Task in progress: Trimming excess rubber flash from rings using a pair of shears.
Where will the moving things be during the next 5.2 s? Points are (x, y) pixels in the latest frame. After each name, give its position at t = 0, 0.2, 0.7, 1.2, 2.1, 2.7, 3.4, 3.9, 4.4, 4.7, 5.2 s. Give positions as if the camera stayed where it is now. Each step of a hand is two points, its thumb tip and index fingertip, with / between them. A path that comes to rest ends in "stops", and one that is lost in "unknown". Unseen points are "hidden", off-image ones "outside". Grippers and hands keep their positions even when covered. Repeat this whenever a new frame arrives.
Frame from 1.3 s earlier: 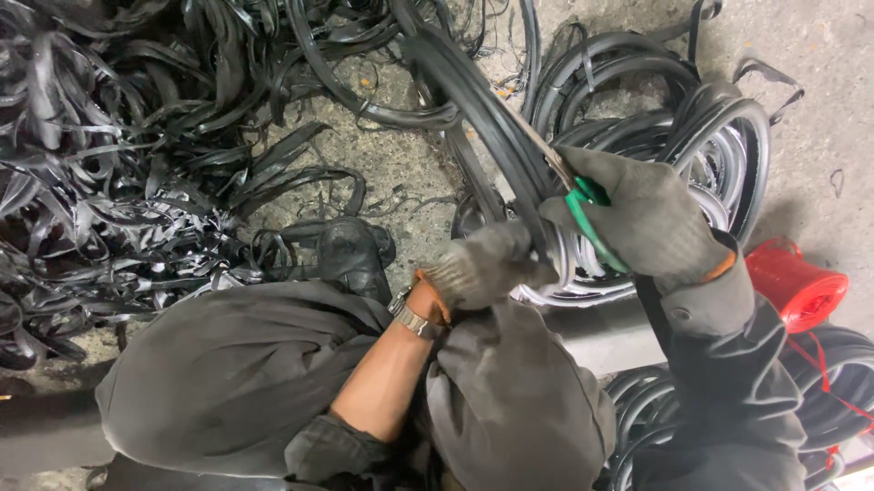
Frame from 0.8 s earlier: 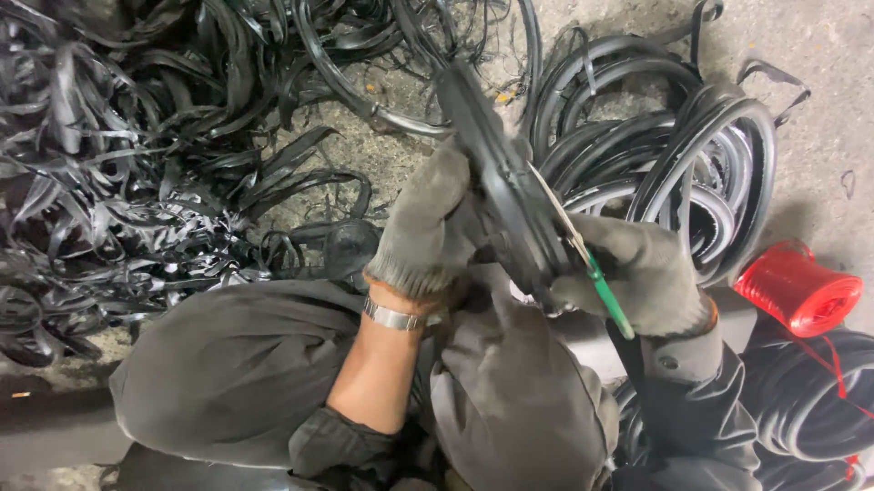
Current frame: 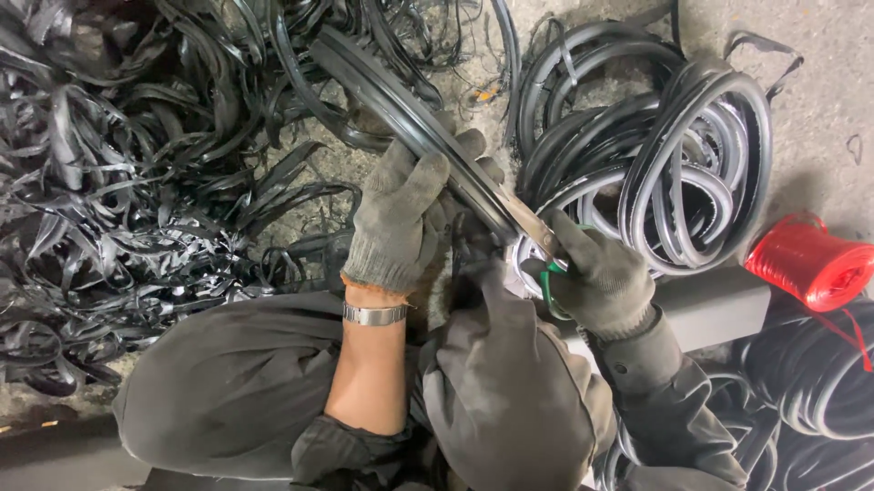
green-handled shears: (550, 251) (551, 251) (544, 245) (543, 238) (547, 219) (554, 190) (567, 224) (571, 238) (559, 234) (552, 228) (552, 224)
bundle of black rubber rings: (426, 143) (425, 138) (430, 139) (432, 139) (448, 149) (465, 162) (490, 190) (432, 139) (427, 130) (424, 129) (433, 125)
left hand: (435, 159)/(448, 123) (435, 158)/(447, 122) (446, 164)/(459, 130) (460, 177)/(469, 144) (501, 214)/(495, 205) (530, 249)/(522, 246) (402, 162)/(470, 124) (438, 153)/(454, 115) (434, 146)/(451, 111) (443, 151)/(461, 119) (464, 162)/(480, 131)
right hand: (533, 259)/(551, 213) (533, 262)/(550, 214) (521, 256)/(546, 206) (525, 249)/(541, 201) (526, 250)/(550, 185) (539, 228)/(546, 165) (560, 271)/(547, 201) (551, 248)/(575, 194) (537, 250)/(553, 197) (531, 246)/(554, 190) (526, 243)/(552, 183)

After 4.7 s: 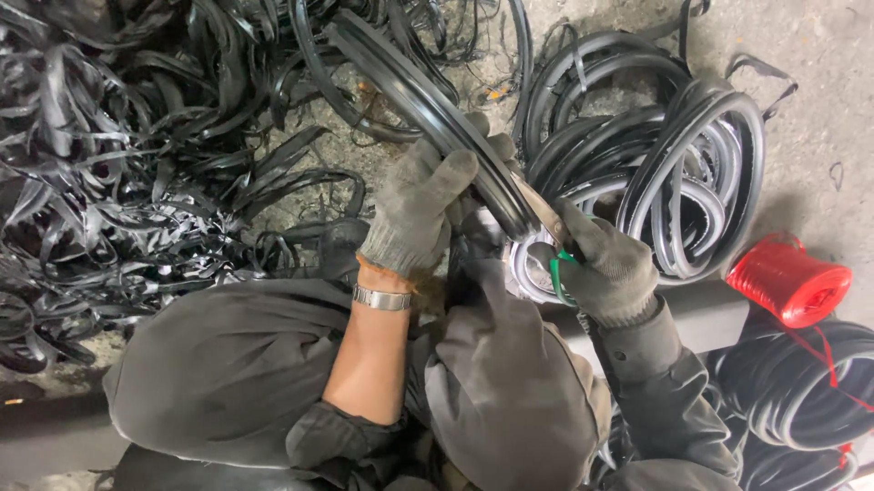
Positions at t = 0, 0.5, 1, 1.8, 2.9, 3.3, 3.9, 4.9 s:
green-handled shears: (557, 236) (558, 232) (561, 240) (561, 234) (600, 200) (607, 195) outside hidden
bundle of black rubber rings: (440, 130) (448, 127) (450, 131) (456, 135) (515, 141) (528, 148) (629, 311) outside
left hand: (462, 152)/(478, 123) (481, 165)/(495, 136) (475, 162)/(489, 134) (495, 177)/(509, 145) (576, 267)/(548, 264) (575, 289)/(568, 267) (570, 281)/(539, 240) (481, 272)/(447, 215)
right hand: (535, 252)/(561, 199) (530, 249)/(560, 191) (535, 258)/(560, 205) (533, 256)/(562, 196) (585, 257)/(582, 170) (579, 253)/(592, 159) (762, 406)/(863, 297) outside

